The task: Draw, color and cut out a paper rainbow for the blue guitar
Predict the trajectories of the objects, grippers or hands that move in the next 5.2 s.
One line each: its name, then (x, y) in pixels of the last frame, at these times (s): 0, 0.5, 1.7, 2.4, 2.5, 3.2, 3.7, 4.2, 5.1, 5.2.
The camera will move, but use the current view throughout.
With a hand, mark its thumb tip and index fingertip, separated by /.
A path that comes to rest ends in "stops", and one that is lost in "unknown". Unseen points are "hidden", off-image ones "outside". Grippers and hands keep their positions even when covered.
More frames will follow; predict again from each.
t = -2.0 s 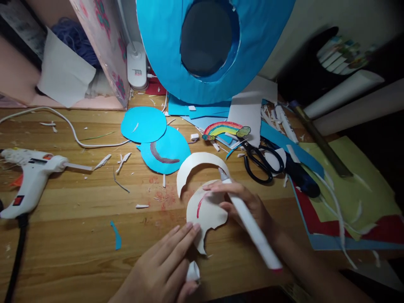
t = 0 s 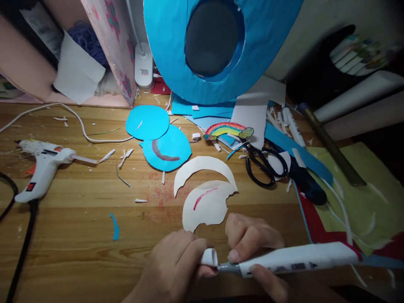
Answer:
white marker with red ends: (290, 259) (308, 266) outside (377, 273) (282, 238) (213, 194) (248, 235) (250, 240) (243, 255) (245, 256)
white paper piece with red arc: (205, 204) (205, 204) (205, 204) (205, 204) (203, 205) (198, 217) stops
red marker's cap: (209, 258) (242, 288) hidden hidden hidden hidden hidden hidden hidden hidden
red marker's cap: hidden hidden hidden (158, 272) (177, 263) (203, 277) (205, 278) (202, 280) stops
left hand: (212, 274)/(210, 253) outside/(237, 298) (219, 280)/(210, 281) (154, 292)/(170, 259) (178, 278)/(177, 254) (211, 290)/(205, 254) (211, 288)/(203, 261) (209, 285)/(200, 266) stops
right hand: (254, 273)/(238, 268) (256, 298)/(223, 246) unknown

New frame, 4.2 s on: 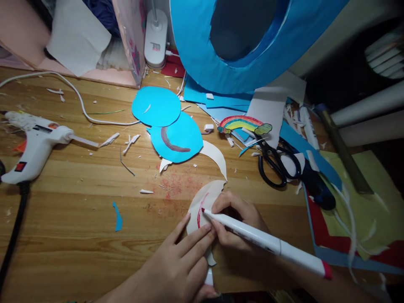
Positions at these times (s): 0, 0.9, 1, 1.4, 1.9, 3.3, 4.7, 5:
white marker with red ends: (266, 242) (258, 256) (260, 258) (262, 253) (263, 254) (261, 260) (265, 258) (265, 257)
red marker's cap: (209, 277) (209, 275) (208, 276) (208, 276) (208, 277) (208, 276) (209, 288) (209, 288)
left hand: (218, 284)/(206, 262) (217, 282)/(209, 263) (217, 282)/(209, 263) (218, 284)/(209, 266) (219, 285)/(208, 267) (218, 285)/(207, 267) (219, 299)/(204, 282) (220, 298)/(204, 285)
right hand: (216, 222)/(216, 217) (211, 224)/(215, 225) (213, 226)/(215, 227) (214, 225)/(217, 226) (214, 226)/(217, 230) (213, 226)/(219, 229) (216, 231)/(222, 235) (218, 232)/(224, 236)

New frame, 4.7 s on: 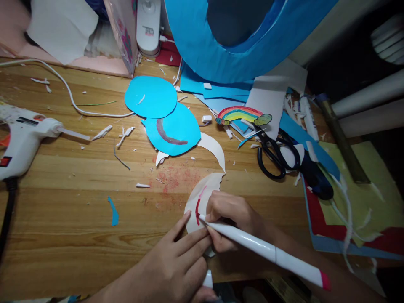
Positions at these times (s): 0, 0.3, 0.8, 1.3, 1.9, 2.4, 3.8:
white marker with red ends: (264, 248) (263, 247) (262, 235) (260, 237) (259, 238) (262, 230) (264, 232)
left hand: (218, 289)/(202, 273) (218, 288)/(202, 276) (218, 289)/(203, 268) (219, 290)/(205, 265) (218, 296)/(202, 268) (217, 293)/(200, 267) (216, 296)/(202, 264)
right hand: (214, 223)/(220, 227) (216, 224)/(223, 228) (214, 211)/(217, 210) (214, 210)/(217, 211) (215, 208)/(219, 209) (217, 202)/(219, 201) (217, 204)/(222, 204)

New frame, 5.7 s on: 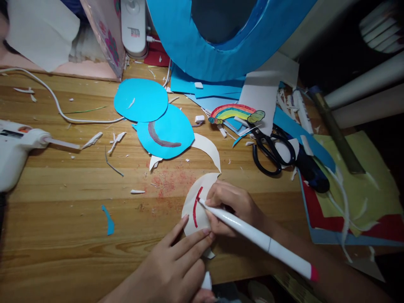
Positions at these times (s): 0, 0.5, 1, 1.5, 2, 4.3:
white marker with red ends: (258, 238) (258, 244) (257, 238) (263, 221) (248, 191) (313, 102)
white paper piece with red arc: (199, 208) (199, 208) (199, 207) (203, 206) (205, 178) (204, 173)
red marker's cap: (207, 281) (207, 281) (206, 282) (206, 281) (187, 265) hidden
left hand: (215, 297)/(201, 268) (216, 296)/(202, 267) (215, 294)/(204, 261) (215, 296)/(203, 267) (191, 271)/(188, 255) unknown
right hand: (211, 211)/(216, 214) (212, 211)/(217, 217) (212, 209)/(217, 211) (217, 192)/(214, 186) (225, 174)/(239, 174) (375, 40)/(389, 28)

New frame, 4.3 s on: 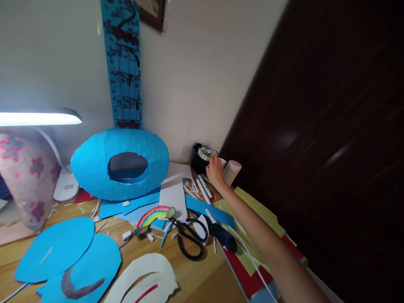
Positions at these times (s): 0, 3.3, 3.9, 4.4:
white marker with green ends: hidden (208, 157) outside (221, 256)
green marker's cap: hidden (193, 170) outside hidden
right hand: (205, 165)/(207, 160) (220, 146)/(217, 144) (149, 293)/(151, 294) (201, 252)/(198, 267)

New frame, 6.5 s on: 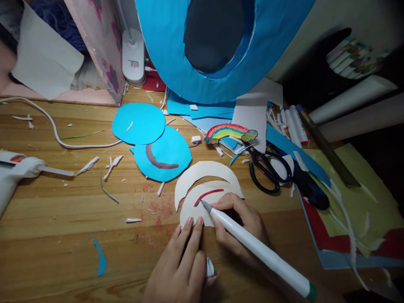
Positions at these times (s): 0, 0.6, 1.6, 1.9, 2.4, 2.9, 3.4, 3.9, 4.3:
white marker with green ends: (259, 249) (257, 249) (259, 248) (263, 247) (270, 245) (275, 244) (255, 255) stops
left hand: (210, 265)/(199, 258) (211, 266)/(198, 256) (211, 266)/(199, 253) (212, 269)/(200, 253) (209, 267)/(197, 256) (207, 266)/(196, 258) (207, 266)/(197, 254) (210, 269)/(201, 249) (209, 269)/(199, 252)
right hand: (215, 219)/(215, 214) (217, 218)/(216, 212) (219, 214)/(221, 210) (223, 213)/(226, 208) (227, 211)/(232, 205) (232, 208)/(237, 204) (213, 225)/(215, 219) stops

